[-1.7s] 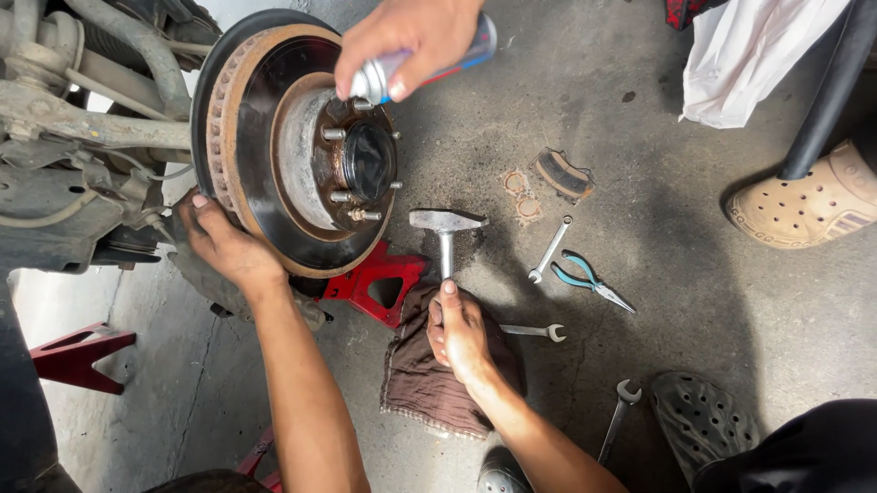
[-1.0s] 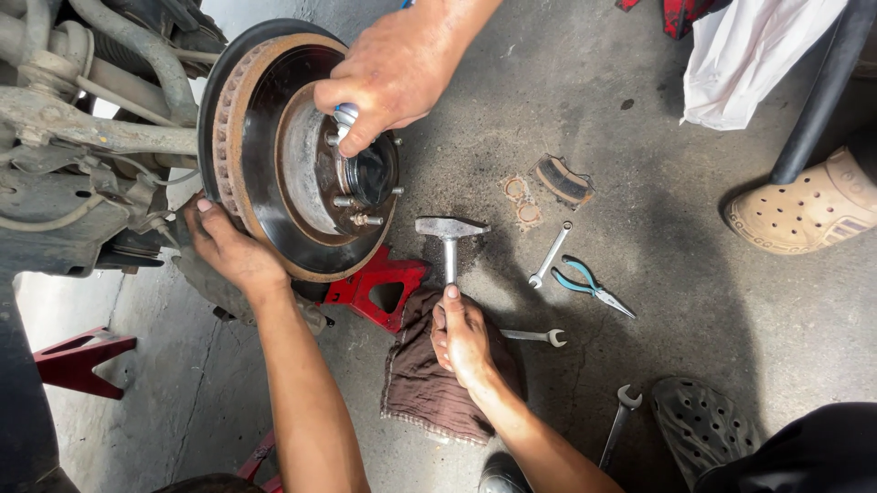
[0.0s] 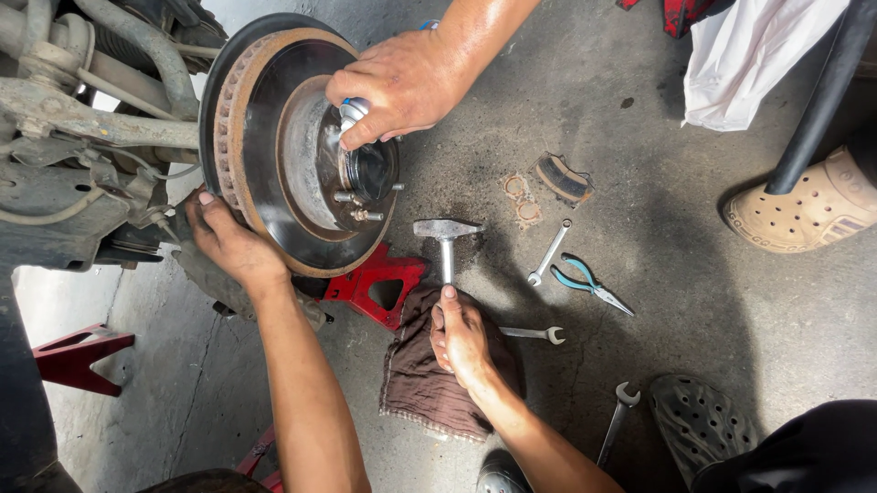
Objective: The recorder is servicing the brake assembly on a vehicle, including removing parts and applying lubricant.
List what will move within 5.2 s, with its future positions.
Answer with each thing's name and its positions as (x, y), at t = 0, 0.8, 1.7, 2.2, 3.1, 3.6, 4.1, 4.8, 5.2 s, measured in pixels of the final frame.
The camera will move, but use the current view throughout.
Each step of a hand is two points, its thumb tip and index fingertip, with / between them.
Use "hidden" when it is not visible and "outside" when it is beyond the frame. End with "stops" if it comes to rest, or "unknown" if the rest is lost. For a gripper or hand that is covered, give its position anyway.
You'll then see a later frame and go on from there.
steel hammer: (447, 263) (462, 265) (516, 274) (481, 289) (466, 303) (457, 299) (491, 314) (445, 228) (585, 241)
left hand: (200, 196)/(218, 178) (195, 197)/(196, 184) (191, 201)/(214, 186) (181, 194)/(212, 185) (196, 188)/(228, 179) (200, 186)/(229, 174) (213, 188)/(239, 180) (219, 180)/(219, 166) (224, 178)/(212, 167)
right hand: (453, 287)/(442, 324) (463, 280)/(456, 314) (505, 284)/(506, 305) (466, 306)/(472, 325) (459, 312)/(462, 337) (449, 313)/(455, 339) (484, 312)/(485, 329) (439, 243)/(430, 272) (556, 251)/(517, 272)

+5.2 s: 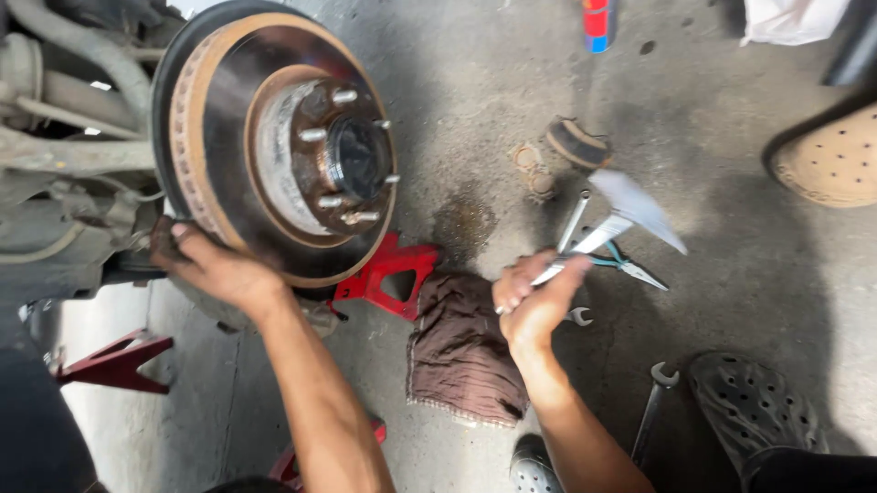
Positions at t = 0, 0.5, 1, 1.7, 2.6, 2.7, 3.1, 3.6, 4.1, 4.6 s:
steel hammer: (592, 242) (419, 246) (423, 256) (425, 246) (425, 251) (420, 251) (514, 254) (438, 243) (426, 244) (632, 248)
left hand: (173, 237)/(163, 222) (174, 236)/(160, 218) (157, 253)/(166, 217) (177, 250)/(169, 226) (169, 252)/(151, 230) (168, 260)/(154, 232) (165, 257)/(148, 230) (168, 256)/(131, 241) (185, 255)/(167, 231) (170, 260)/(136, 241)
right hand: (560, 257)/(518, 284) (421, 262)/(416, 301) (430, 260)/(420, 298) (431, 262)/(422, 299) (434, 264)/(421, 302) (426, 266)/(422, 300) (494, 254)/(462, 282) (447, 256)/(444, 296) (430, 258)/(423, 293) (619, 268)/(559, 274)

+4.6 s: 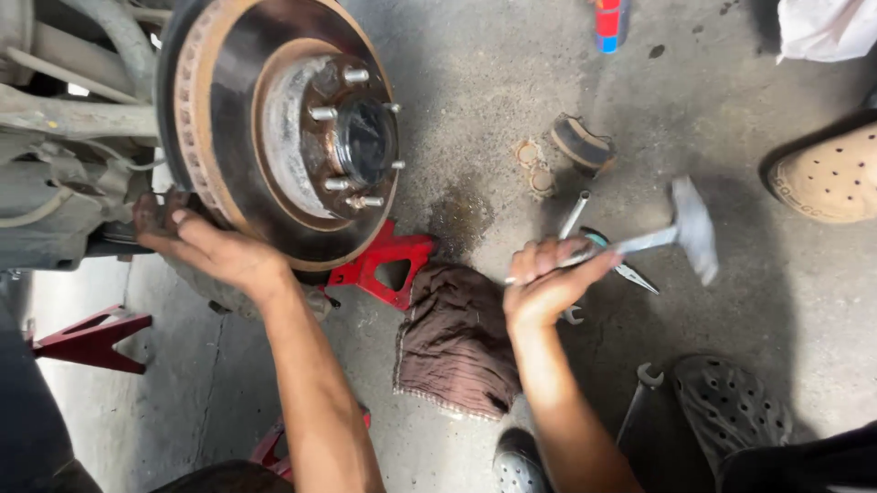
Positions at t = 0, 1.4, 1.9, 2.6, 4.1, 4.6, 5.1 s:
steel hammer: (637, 244) (387, 140) (368, 135) (816, 129) (491, 186) (433, 203) (509, 216)
left hand: (180, 217)/(144, 195) (184, 225)/(146, 204) (181, 228)/(146, 205) (162, 232)/(124, 221) (176, 234)/(143, 211) (187, 237)/(149, 220) (178, 250)/(142, 227)
right hand: (623, 262)/(564, 264) (393, 172)/(384, 220) (370, 166)/(372, 215) (769, 174)/(667, 180) (494, 207)/(468, 243) (423, 223)/(403, 261) (498, 230)/(456, 249)

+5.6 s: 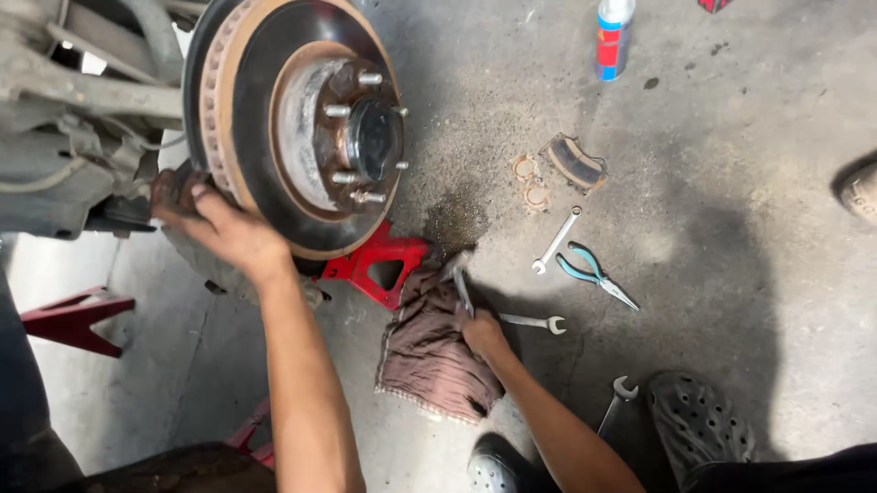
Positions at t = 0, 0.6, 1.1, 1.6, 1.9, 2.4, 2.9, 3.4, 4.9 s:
steel hammer: (463, 293) (469, 343) stops
brown rag: (438, 345) (454, 368) (422, 460) (269, 351) (203, 304) (480, 197) (569, 144) (645, 98) (645, 98)
teal-handled needle-nose pliers: (598, 278) (598, 278) (598, 278) (598, 278) (598, 278) (598, 278) (598, 278) (598, 278) (494, 297)
left hand: (199, 189)/(166, 168) (194, 201)/(171, 186) (191, 203)/(157, 197) unknown
right hand: (459, 304)/(469, 320) (486, 329)/(493, 326) (419, 381)/(424, 378) unknown

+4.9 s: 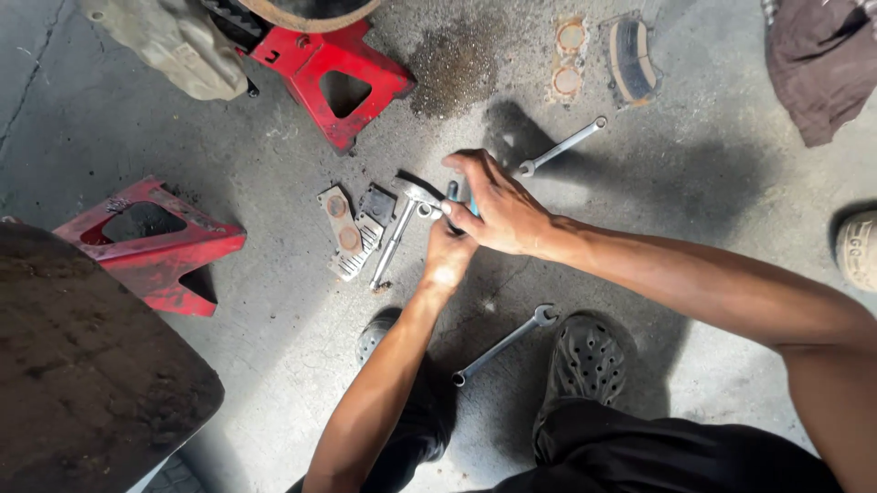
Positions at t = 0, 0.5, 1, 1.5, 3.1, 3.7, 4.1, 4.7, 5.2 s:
teal-handled needle-nose pliers: (463, 205) outside outside outside hidden outside outside outside outside
small combination wrench: (563, 147) (563, 147) (563, 147) (563, 147) (568, 154) (467, 74) (399, 38) (364, 47) (371, 28)
large combination wrench: (432, 211) (432, 211) (432, 211) (464, 232) (621, 174) (441, 143) (351, 75) (227, 143) (295, 108)
left hand: (485, 229)/(482, 224) outside outside outside unknown
right hand: (449, 208)/(451, 159) (491, 215)/(491, 194) (494, 221)/(494, 206) (482, 235)/(484, 224) (556, 155)/(595, 164) (456, 73)/(429, 94) (403, 12)/(379, 69) (388, 18)/(354, 81) outside/(344, 56)

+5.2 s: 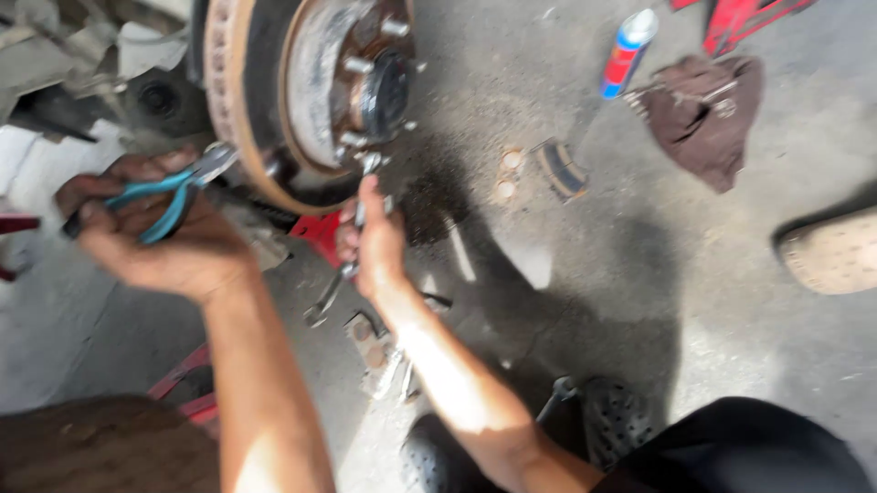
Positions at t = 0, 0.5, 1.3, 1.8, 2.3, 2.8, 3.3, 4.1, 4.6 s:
teal-handled needle-nose pliers: (167, 192) (138, 192) (119, 238) (132, 237) (123, 220) (125, 219) (126, 224) (127, 222) (123, 233)
small combination wrench: (364, 203) (355, 222) (350, 229) (350, 229) (350, 229) (347, 215) (370, 209) (365, 199) (363, 211)
large combination wrench: (345, 271) (374, 305) (439, 350) (390, 325) (361, 313) (341, 334) (392, 307) (378, 284) (368, 304)
left hand: (80, 215)/(103, 199) (46, 199)/(78, 187) (33, 242)/(51, 224) (50, 239)/(86, 227) (38, 228)/(64, 199) (42, 232)/(66, 201) (51, 231)/(66, 207) (68, 235)/(68, 212) (59, 242)/(60, 218)
right hand: (371, 182)/(349, 219) (398, 246)/(364, 257) (443, 362)/(439, 356) (378, 331)/(380, 327) (350, 301)/(346, 312) (325, 256)/(314, 272) (370, 254)/(368, 250) (354, 246)/(366, 242) (345, 254)/(352, 259)

